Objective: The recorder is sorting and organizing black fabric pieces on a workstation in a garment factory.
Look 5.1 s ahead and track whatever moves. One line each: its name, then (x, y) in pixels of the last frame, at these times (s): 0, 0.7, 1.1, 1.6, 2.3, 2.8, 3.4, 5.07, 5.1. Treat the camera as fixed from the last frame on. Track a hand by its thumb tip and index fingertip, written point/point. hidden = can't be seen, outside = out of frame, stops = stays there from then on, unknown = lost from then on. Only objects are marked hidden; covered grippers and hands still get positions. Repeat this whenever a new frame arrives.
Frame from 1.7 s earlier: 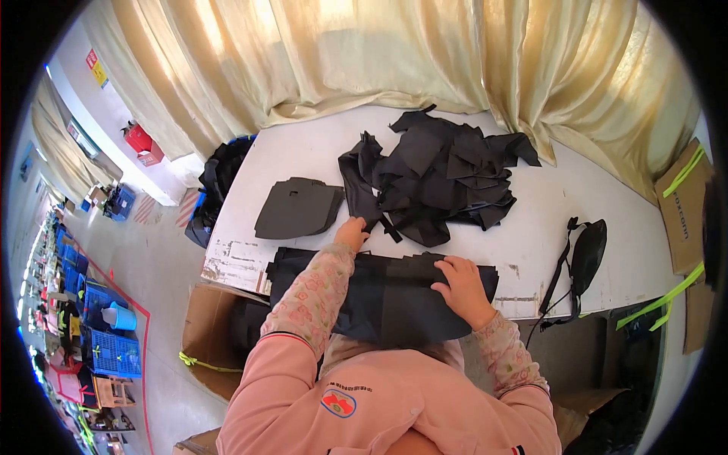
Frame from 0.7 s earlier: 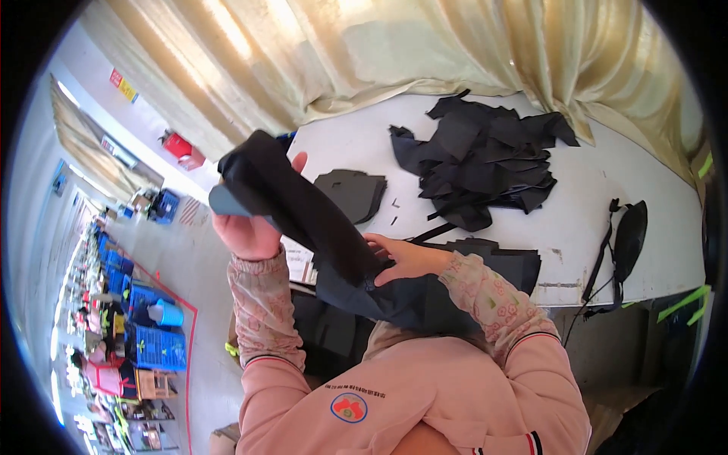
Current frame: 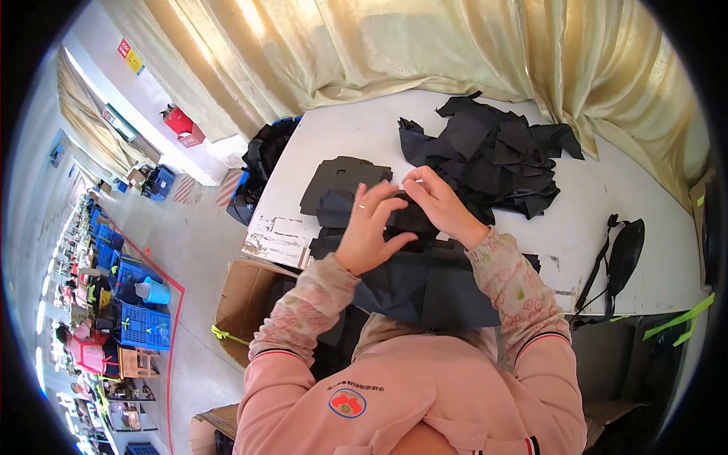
black fabric piece with strap: (407, 221) (403, 229) (401, 220) (400, 277) (418, 275) (412, 276) (411, 272) (392, 275) (394, 276)
left hand: (407, 233)/(404, 204) (387, 213)/(392, 191) (365, 210)/(371, 198) (280, 259)/(288, 253) (340, 256)/(330, 252) (305, 239)/(304, 249) (308, 228)/(315, 223) (352, 215)/(348, 187) (347, 221)/(345, 193)
right hand: (406, 189)/(409, 181) (430, 210)/(434, 206) (441, 236)/(449, 221) (493, 332)/(492, 320) (464, 305)/(465, 269) unknown

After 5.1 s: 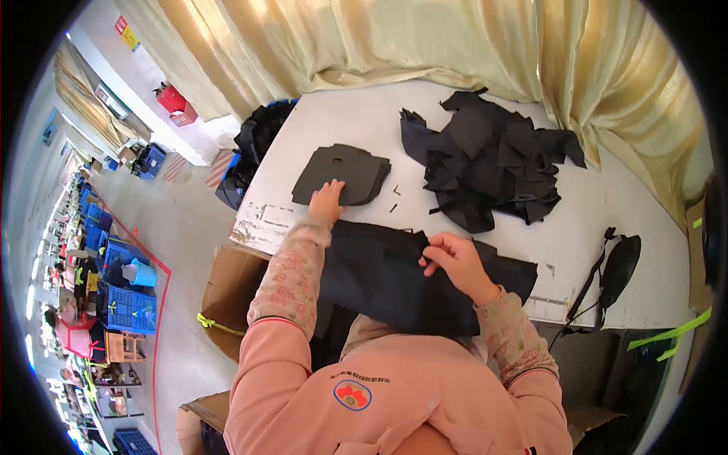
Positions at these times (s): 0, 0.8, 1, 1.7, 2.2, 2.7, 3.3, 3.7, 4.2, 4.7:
black fabric piece with strap: (396, 278) (403, 288) (370, 276) (363, 265) (392, 258) stops
dark gray slotted foam panel: (339, 174) (413, 229) (433, 253) (439, 279) (472, 290) (468, 293) (466, 295) (473, 282) (469, 286) (469, 286)
left hand: (344, 209)/(344, 180) (369, 254)/(380, 231) (389, 291)/(403, 255) (344, 220)/(341, 218) (337, 222)/(330, 205) (461, 278)/(474, 268) (461, 276)/(481, 262) (442, 337)/(482, 307) (437, 338)/(471, 314) (447, 336)/(472, 311)
right hand: (431, 251)/(427, 251) (427, 222)/(427, 219) (430, 228)/(426, 224) (468, 259)/(464, 241) (489, 274)/(491, 246) (489, 286)/(490, 255) (488, 280)/(492, 250) (495, 268)/(503, 244) (497, 194)/(514, 167) (483, 196)/(487, 183)

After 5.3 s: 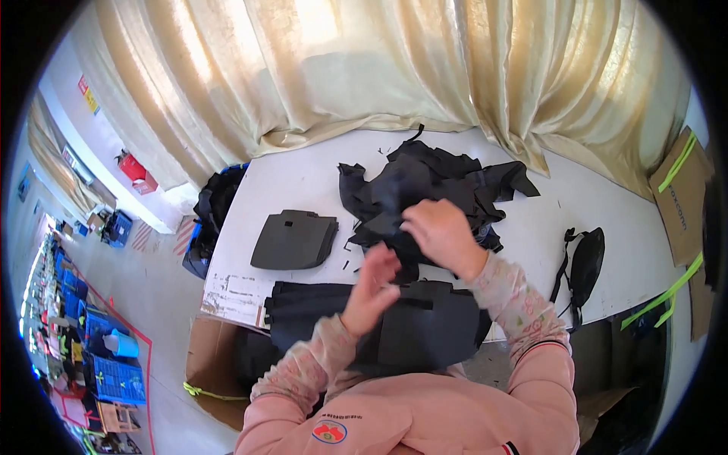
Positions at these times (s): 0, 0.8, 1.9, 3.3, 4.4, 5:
black fabric piece with strap: (399, 198) (337, 249) (371, 326) (324, 332) (350, 344) (340, 351)
dark gray slotted foam panel: (292, 240) (292, 240) (292, 240) (292, 239) (348, 277) (358, 291)
left hand: (401, 293)/(388, 250) (300, 241)/(299, 220) (288, 309)/(276, 294) (297, 265)/(296, 246) (313, 313)/(326, 288) (313, 324)/(336, 301)
right hand: (409, 232)/(412, 221) (424, 242)/(421, 238) (447, 313)/(450, 289) (369, 299)/(368, 298) (381, 273)/(384, 272) (389, 273)/(390, 265)

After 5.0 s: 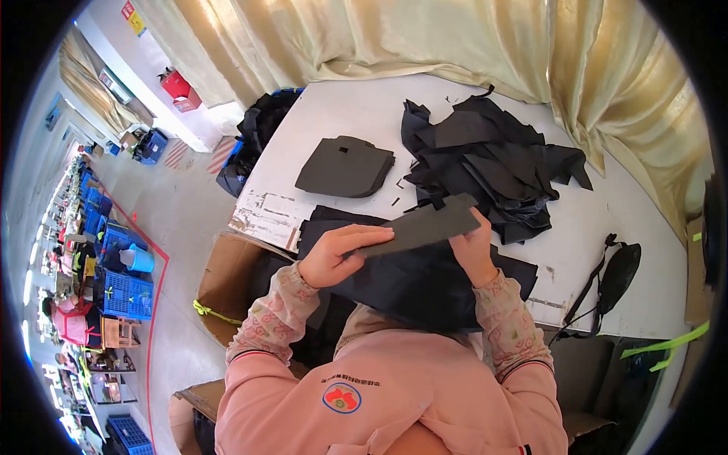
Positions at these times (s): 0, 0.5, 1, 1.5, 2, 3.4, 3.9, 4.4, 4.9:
black fabric piece with strap: (409, 284) (309, 261) (439, 277) (373, 269) (438, 281) stops
dark gray slotted foam panel: (419, 227) (413, 251) (453, 264) (476, 288) stops
black fabric piece with strap: hidden hidden hidden hidden (525, 218) (526, 203) (530, 160) (460, 183) (478, 266)
left hand: (356, 256)/(390, 235) (419, 239)/(428, 214) (388, 207)/(387, 197) (269, 215)/(264, 206) (455, 273)/(466, 260) (443, 323)/(472, 295) (514, 160)/(500, 102) (347, 157)/(361, 138) (330, 243)/(336, 232)
right hand: (446, 219)/(449, 211) (438, 224)/(433, 216) (469, 248)/(460, 228) (485, 268)/(483, 245) (486, 282)/(488, 243) (534, 192)/(543, 187) (514, 122)/(537, 117) (522, 242)/(534, 230) (508, 339)/(503, 323)

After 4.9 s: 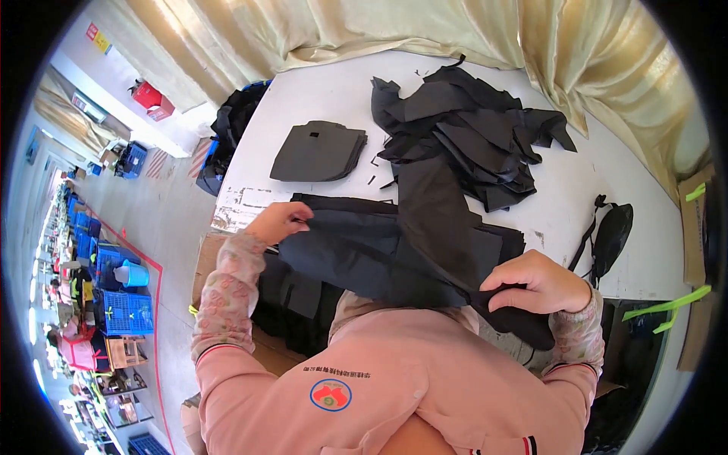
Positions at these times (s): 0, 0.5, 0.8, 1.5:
black fabric piece with strap: (446, 233) (434, 246) (372, 258) (401, 285)
left hand: (305, 230)/(310, 218) (412, 246)/(431, 221) (309, 206)/(312, 194) (309, 257)/(310, 239)
right hand: (494, 308)/(487, 292) (467, 308)/(462, 292) (495, 339)/(488, 318) (499, 277)/(493, 266)

